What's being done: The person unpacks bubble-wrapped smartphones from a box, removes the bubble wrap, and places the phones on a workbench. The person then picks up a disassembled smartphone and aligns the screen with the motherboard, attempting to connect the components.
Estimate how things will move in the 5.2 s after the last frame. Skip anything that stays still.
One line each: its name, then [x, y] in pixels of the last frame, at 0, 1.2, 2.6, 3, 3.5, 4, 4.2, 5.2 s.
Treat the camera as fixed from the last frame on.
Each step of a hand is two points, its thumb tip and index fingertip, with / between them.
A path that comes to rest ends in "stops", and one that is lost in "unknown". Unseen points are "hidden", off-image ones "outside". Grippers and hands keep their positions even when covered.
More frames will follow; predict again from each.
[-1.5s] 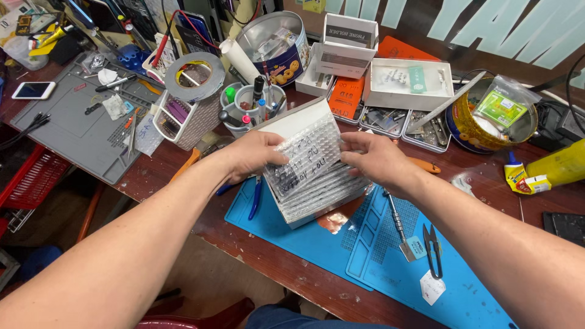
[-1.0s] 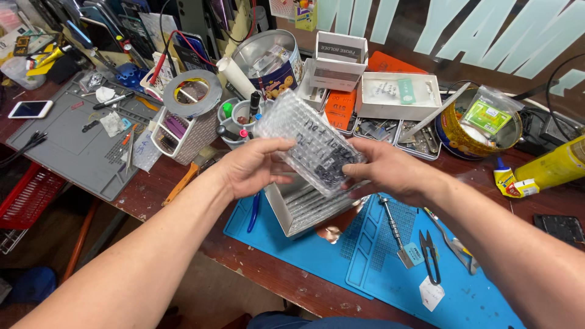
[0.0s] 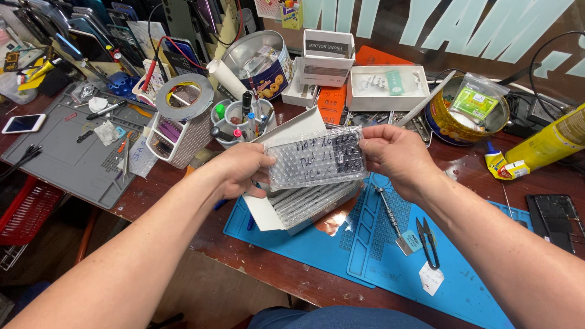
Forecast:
bubble-wrapped phone screen with three handwritten lines: [315, 158] [328, 163] [331, 170] [334, 171] [333, 173] [409, 172] [431, 181] [422, 184]
black phone frame: [558, 223] [558, 223] [558, 223] [558, 223] [558, 223] [558, 227] [564, 233] [570, 249]
left hand: [275, 160]/[282, 160] [288, 151]/[303, 151] [285, 164]/[302, 163] [288, 172]/[287, 164] [296, 169]/[304, 166] [371, 171]/[375, 163] [390, 179]/[392, 171] [386, 183]/[387, 173]
right hand: [361, 142]/[358, 138] [373, 169]/[365, 164] [377, 173]/[371, 170] [380, 173]/[372, 169] [380, 174]/[374, 168] [526, 245]/[562, 224] [529, 253]/[560, 229] [565, 260]/[563, 263]

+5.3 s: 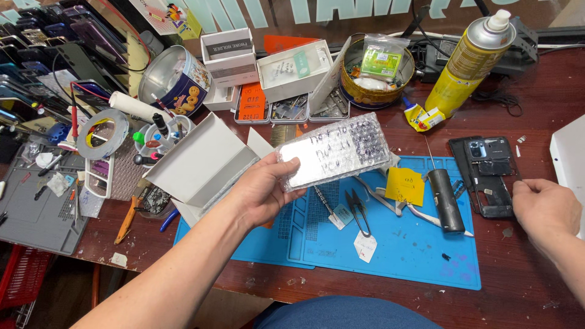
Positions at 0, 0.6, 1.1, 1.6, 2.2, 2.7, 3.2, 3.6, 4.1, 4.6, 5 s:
bubble-wrapped phone screen with three handwritten lines: [333, 152] [321, 160] [266, 164] [256, 168] [241, 165] [249, 168] [239, 163] [232, 162] [211, 161] [208, 157] [206, 160]
left hand: [295, 160]/[301, 151] [290, 164]/[296, 153] [243, 155]/[264, 155] [244, 162]/[258, 163] [229, 159]/[250, 156] [237, 172]/[253, 166] [231, 161]/[247, 160] [218, 160]/[236, 157] [212, 159]/[233, 149] [214, 158]/[235, 147] [214, 158]/[235, 145]
right hand: [520, 187]/[523, 192] [383, 138]/[363, 143] [335, 152]/[327, 154] [330, 154]/[320, 154] [332, 149]/[325, 154] [334, 148]/[328, 152] [338, 139]/[334, 143] [340, 139]/[335, 142] [338, 133]/[327, 134] [341, 128]/[326, 126] [337, 126]/[322, 129]

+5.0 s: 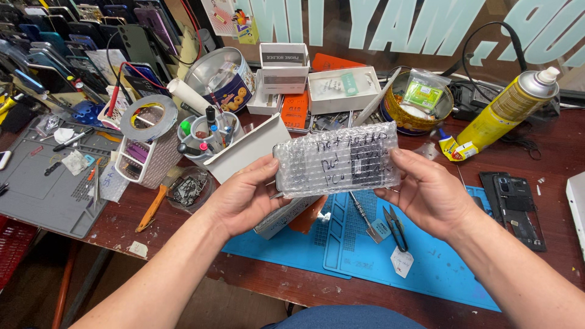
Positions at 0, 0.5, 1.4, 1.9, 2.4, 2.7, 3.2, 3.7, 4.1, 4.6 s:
bubble-wrapped phone screen with three handwritten lines: [336, 160] [343, 158] [370, 156] [350, 145] stops
phone screen with silver back and black flex panel: hidden hidden hidden [268, 169] [291, 172] [325, 104] [315, 140] [342, 147] [327, 149] [374, 136]
clear bubble-wrap sleeve with handwriting: hidden hidden hidden [268, 169] [291, 172] [325, 104] [315, 140] [342, 147] [327, 149] [374, 136]
left hand: [275, 161]/[292, 152] [291, 156]/[306, 150] [255, 190]/[258, 186] [244, 160]/[248, 166] [269, 159]/[277, 160] [232, 108]/[270, 136] [297, 145]/[312, 130] [287, 127]/[296, 122] [290, 137]/[297, 126] [266, 187]/[271, 181]
right hand: [397, 150]/[379, 150] [383, 149]/[365, 149] [387, 173]/[390, 173] [338, 162]/[333, 158] [335, 163]/[324, 162] [367, 128]/[362, 118] [348, 170]/[346, 136] [383, 140]/[374, 132] [367, 159]/[359, 153] [394, 157]/[390, 154]

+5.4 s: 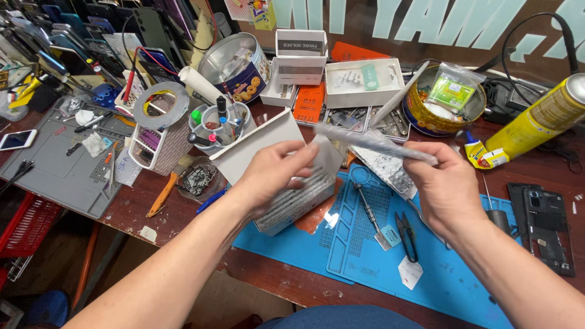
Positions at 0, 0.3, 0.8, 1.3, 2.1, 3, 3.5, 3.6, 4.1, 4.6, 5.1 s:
phone screen with silver back and black flex panel: [377, 144] [344, 137] [344, 133] [322, 136] [333, 148] [347, 187] [456, 133] [456, 144] [408, 148] [404, 150] [403, 142]
clear bubble-wrap sleeve with handwriting: [377, 144] [344, 137] [344, 134] [321, 138] [332, 150] [342, 191] [318, 216] [331, 205] [351, 215] [352, 214] [359, 205]
left hand: [309, 152]/[311, 152] [298, 125]/[302, 102] [319, 126]/[321, 104] [281, 84]/[348, 94] [295, 89]/[366, 104] [352, 133]/[389, 184] [333, 207]/[347, 205] [336, 194]/[355, 147] [385, 163]/[393, 128] [383, 163]/[391, 135] [384, 156]/[391, 136]
right hand: [405, 162]/[407, 145] [409, 166]/[401, 118] [362, 173]/[361, 161] [372, 143]/[368, 127] [399, 122]/[392, 109] [416, 151]/[414, 156] [529, 98]/[516, 100] [520, 89]/[504, 94] [446, 91]/[437, 94] [441, 107]/[439, 97] [426, 129]/[412, 125]

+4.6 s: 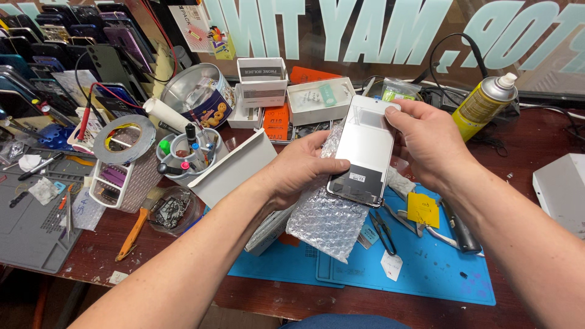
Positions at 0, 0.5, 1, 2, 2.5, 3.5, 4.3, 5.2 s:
phone screen with silver back and black flex panel: [364, 151] [362, 144] [378, 145] [461, 204] [536, 211] outside outside outside
clear bubble-wrap sleeve with handwriting: [327, 216] [333, 207] [346, 202] [313, 177] stops
left hand: [348, 165]/[351, 139] [348, 158]/[350, 139] [353, 156]/[358, 148] [331, 145]/[329, 120] [511, 193]/[509, 191] outside outside [551, 206]/[528, 198]
right hand: [388, 109]/[385, 101] [379, 130]/[367, 128] [389, 140]/[380, 139] [480, 203]/[468, 199] [562, 209]/[533, 196] outside outside outside

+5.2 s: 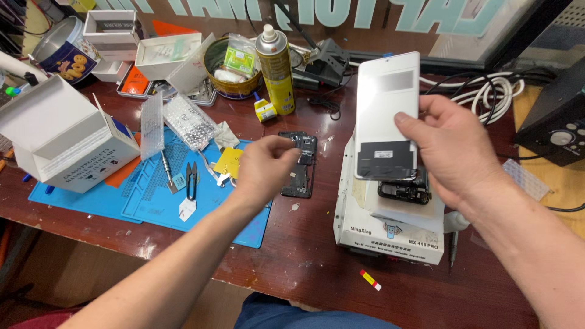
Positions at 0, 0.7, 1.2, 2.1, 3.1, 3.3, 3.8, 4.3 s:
phone screen with silver back and black flex panel: [387, 117] [253, 128] [213, 136] [207, 28] [146, 154] [167, 125] [160, 99] hidden
clear bubble-wrap sleeve with handwriting: [152, 125] [146, 116] [160, 140] [166, 144] [147, 152] [166, 125] [159, 99] hidden
left hand: [296, 151]/[291, 146] [166, 143]/[151, 133] [163, 176]/[159, 170] [162, 121]/[177, 128] [141, 108]/[160, 119] [106, 116]/[114, 113] [63, 156]/[75, 156] [26, 106]/[41, 111]
right hand: [399, 116]/[394, 108] [256, 119]/[259, 119] [216, 130]/[217, 131] [211, 39]/[216, 31] [168, 131]/[183, 118] [177, 107]/[190, 101] [158, 101]/[163, 108] [93, 96]/[106, 103]

